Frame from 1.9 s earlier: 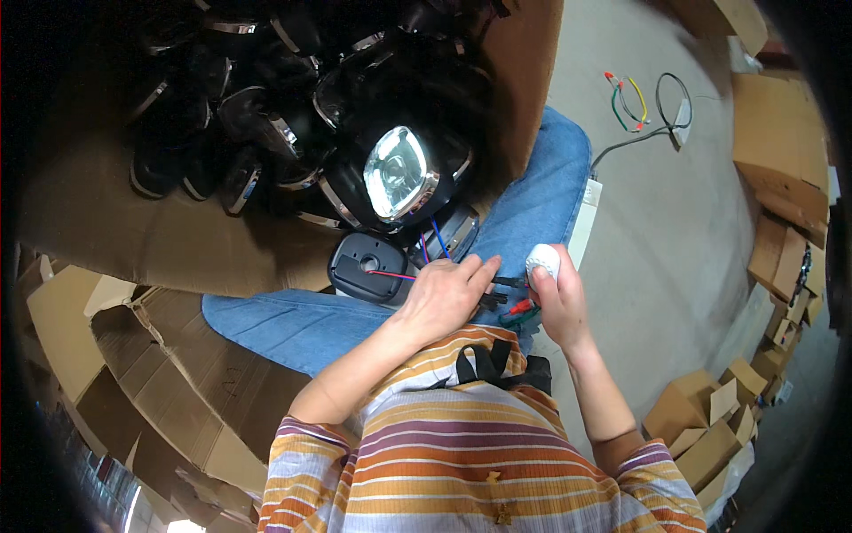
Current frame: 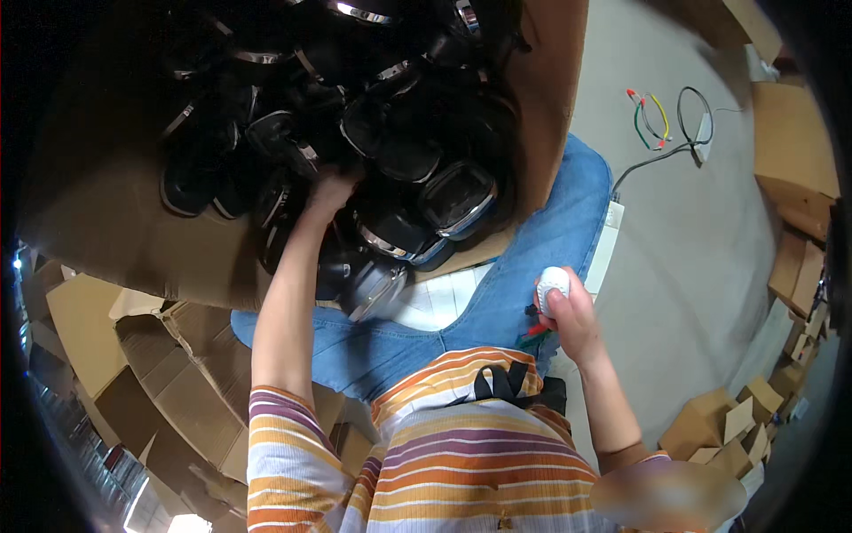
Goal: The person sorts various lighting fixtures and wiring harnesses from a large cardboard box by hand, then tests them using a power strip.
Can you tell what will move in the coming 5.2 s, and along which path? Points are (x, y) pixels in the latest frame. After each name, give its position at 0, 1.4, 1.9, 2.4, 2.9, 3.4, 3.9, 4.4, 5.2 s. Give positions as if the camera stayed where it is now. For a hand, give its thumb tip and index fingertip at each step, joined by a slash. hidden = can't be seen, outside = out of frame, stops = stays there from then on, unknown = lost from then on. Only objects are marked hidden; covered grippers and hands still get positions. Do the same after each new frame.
bunch of black headlamps with wires and connectors: (386, 240) (387, 246) (408, 251) (410, 241) (417, 238) (413, 244) (407, 241) (407, 245) (402, 248)
white tester switch with coloured leads: (552, 288) (546, 299) (552, 303) (554, 303) (559, 300) (546, 267) (527, 267) (554, 251) (576, 258)
left hand: (373, 169)/(361, 186) (454, 219)/(454, 184) (486, 191)/(480, 180) (493, 197)/(485, 176) (497, 230)/(506, 215) (490, 267)/(491, 269) (490, 279)/(484, 276) (517, 273)/(513, 268) (478, 228)/(489, 233)
right hand: (552, 288)/(542, 285) (534, 312)/(534, 299) (537, 313)/(538, 299) (542, 314)/(542, 300) (543, 315)/(546, 296) (530, 285)/(532, 261) (522, 282)/(522, 257) (549, 260)/(547, 250) (574, 252)/(565, 248)

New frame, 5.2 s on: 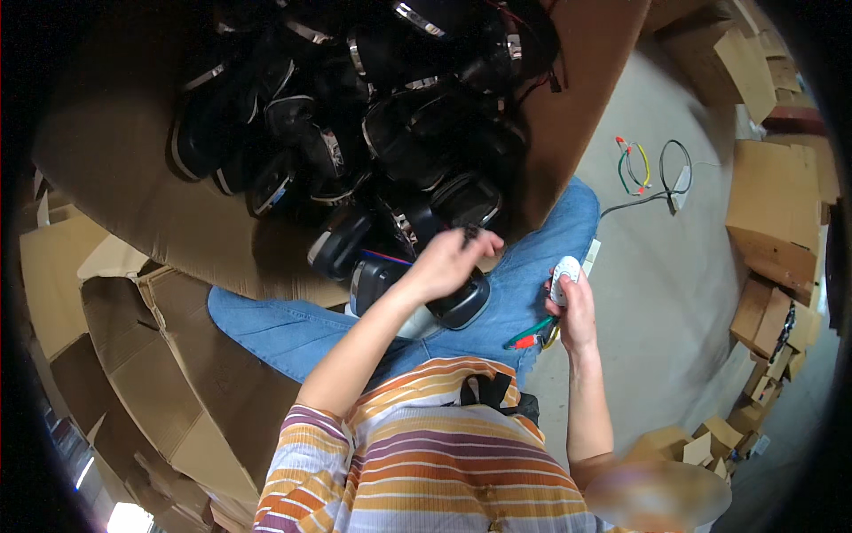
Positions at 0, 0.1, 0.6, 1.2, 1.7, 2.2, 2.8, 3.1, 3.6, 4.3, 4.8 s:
bunch of black headlamps with wires and connectors: (409, 249) (419, 244) (482, 201) (475, 170) (452, 197) (452, 249) (467, 247) (460, 246) (450, 239) (480, 241) (490, 211)
white tester switch with coloured leads: (564, 278) (569, 280) (560, 284) (561, 287) (565, 303) (574, 323) (571, 324) (561, 324) (570, 314) (568, 312) (558, 314)
left hand: (485, 239)/(492, 247) (470, 214)/(483, 237) (520, 123)/(540, 86) (521, 112)/(518, 107) (517, 273)/(526, 259) (520, 325)/(526, 317) (516, 330)/(526, 322) (516, 329)/(525, 322) (519, 328)/(528, 320) (488, 264)/(499, 261) (532, 80)/(542, 92)
right hand: (564, 273)/(555, 269) (567, 275)/(557, 271) (559, 281)/(550, 277) (559, 284)/(551, 277) (556, 313)/(553, 298) (556, 340)/(563, 312) (554, 341)/(558, 317) (549, 338)/(554, 314) (563, 325)/(561, 308) (554, 327)/(559, 307) (546, 332)/(551, 311)

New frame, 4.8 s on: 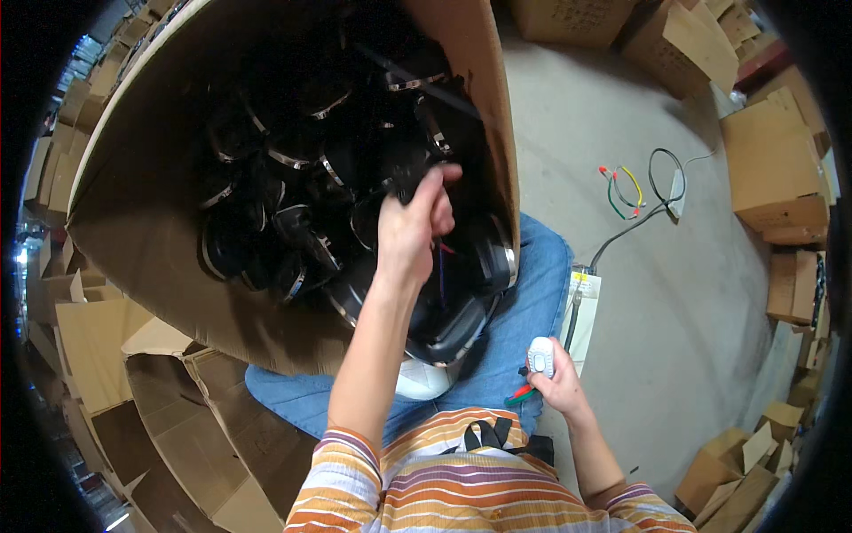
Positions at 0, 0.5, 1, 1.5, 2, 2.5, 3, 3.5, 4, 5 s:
bunch of black headlamps with wires and connectors: (433, 286) (424, 248) (427, 252) (431, 266) (441, 276) (438, 282) (434, 265) (438, 325) (444, 339) (427, 332)
white tester switch with coloured leads: (541, 357) (536, 355) (535, 355) (536, 359) (539, 358) (539, 357) (549, 360) (556, 373) (542, 381) (537, 374)
left hand: (440, 172)/(457, 176) (460, 87)/(458, 88) (463, 81)/(451, 69) (464, 118)/(456, 106) (469, 178)/(474, 155) (483, 196)/(479, 180) (494, 327)/(506, 311) (497, 401)/(510, 388) (496, 396)/(507, 380) (458, 373)/(478, 350)
right hand: (532, 376)/(533, 356) (526, 374)/(527, 352) (526, 374)/(526, 352) (529, 378)/(528, 359) (529, 376)/(529, 354) (527, 376)/(527, 354) (538, 379)/(538, 359) (545, 394)/(545, 372) (530, 402)/(528, 379) (523, 395)/(521, 370)

